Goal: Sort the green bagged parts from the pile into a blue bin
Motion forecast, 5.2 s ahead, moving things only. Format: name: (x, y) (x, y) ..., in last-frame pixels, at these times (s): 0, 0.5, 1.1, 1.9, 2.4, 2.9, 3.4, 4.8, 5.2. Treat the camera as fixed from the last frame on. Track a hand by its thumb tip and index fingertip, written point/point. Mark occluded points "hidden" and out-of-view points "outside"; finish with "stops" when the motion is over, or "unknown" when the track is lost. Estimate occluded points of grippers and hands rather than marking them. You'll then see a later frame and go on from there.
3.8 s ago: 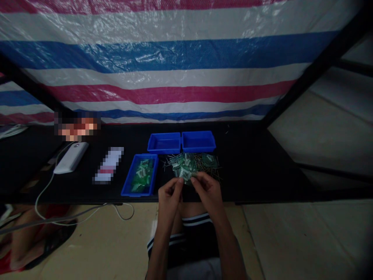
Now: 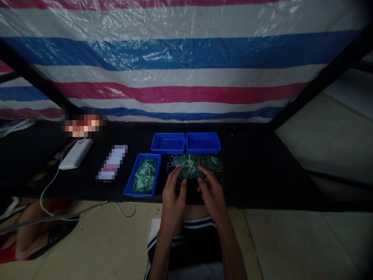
green bagged part: (190, 170) (191, 171) (190, 166) (195, 188) (193, 179) (195, 180) (191, 179) (190, 180) (145, 179)
left hand: (185, 180)/(184, 168) (187, 180)/(187, 168) (181, 178)/(185, 177) (185, 183)/(188, 177) (188, 183)/(187, 184) (191, 183)/(188, 179) (188, 182)/(186, 183) (182, 184)/(186, 181) (140, 184)/(143, 176)
right hand: (199, 177)/(197, 167) (199, 177)/(194, 168) (205, 177)/(198, 170) (205, 179)/(199, 180) (200, 180)/(199, 171) (206, 182)/(202, 180) (195, 181)/(197, 187) (199, 182)/(196, 175) (203, 180)/(198, 175)

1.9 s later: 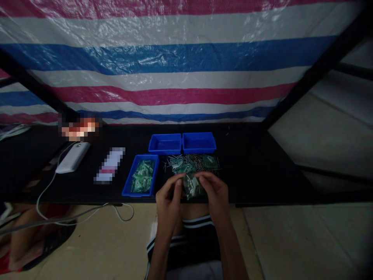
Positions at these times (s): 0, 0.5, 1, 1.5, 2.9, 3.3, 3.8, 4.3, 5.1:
green bagged part: (191, 185) (189, 176) (191, 178) (187, 177) (186, 178) (142, 179) (141, 179) stops
green bagged part: hidden hidden hidden hidden hidden (184, 171) (184, 171) (187, 170) (198, 170)
left hand: (182, 181)/(184, 175) (185, 181)/(184, 182) (187, 181)/(184, 177) (184, 180)/(182, 181) (179, 182)/(182, 180) (138, 184)/(141, 177) (147, 180)/(148, 175) (182, 179)/(182, 174) (184, 180)/(192, 182)
right hand: (201, 176)/(195, 178) (195, 178)/(195, 169) (202, 179)/(198, 177) (191, 179)/(194, 185) (195, 179)/(192, 173) (199, 178)/(194, 173) (195, 177)/(191, 173) (197, 176)/(193, 170) (199, 174)/(198, 174)

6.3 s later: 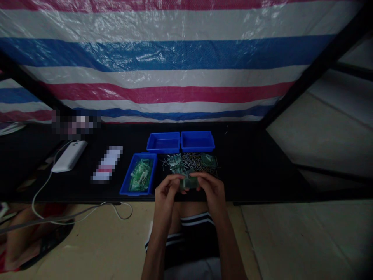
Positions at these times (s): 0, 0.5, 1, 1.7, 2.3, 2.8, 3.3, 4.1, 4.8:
green bagged part: (188, 182) (185, 178) (187, 178) (176, 172) (138, 177) (138, 178) (140, 174) (139, 179) (139, 179)
left hand: (179, 178)/(185, 179) (181, 178)/(178, 173) (178, 179)/(183, 181) (170, 178)/(171, 173) (139, 180)/(138, 171) (139, 179)/(141, 173) (144, 178)/(147, 176) (176, 179)/(176, 172) (181, 179)/(175, 170)
right hand: (198, 177)/(190, 176) (191, 180)/(190, 182) (198, 177)/(191, 176) (195, 176)/(190, 170) (198, 174)/(193, 169) (200, 172)/(195, 168) (199, 171)/(194, 168) (187, 178)/(181, 169) (186, 179)/(181, 171)

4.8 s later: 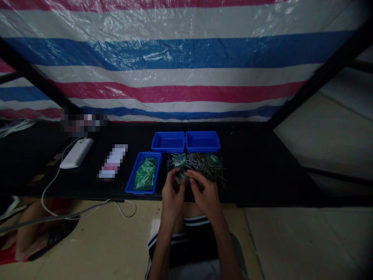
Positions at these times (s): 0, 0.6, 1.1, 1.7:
green bagged part: (182, 176) (188, 173) (191, 179) (194, 180)
left hand: (186, 178)/(180, 170) (188, 176)/(188, 179) (187, 177)/(187, 175) (191, 182)/(191, 178)
right hand: (191, 179)/(186, 171) (195, 176)/(192, 179) (200, 176)/(196, 171) (203, 178)/(198, 180)

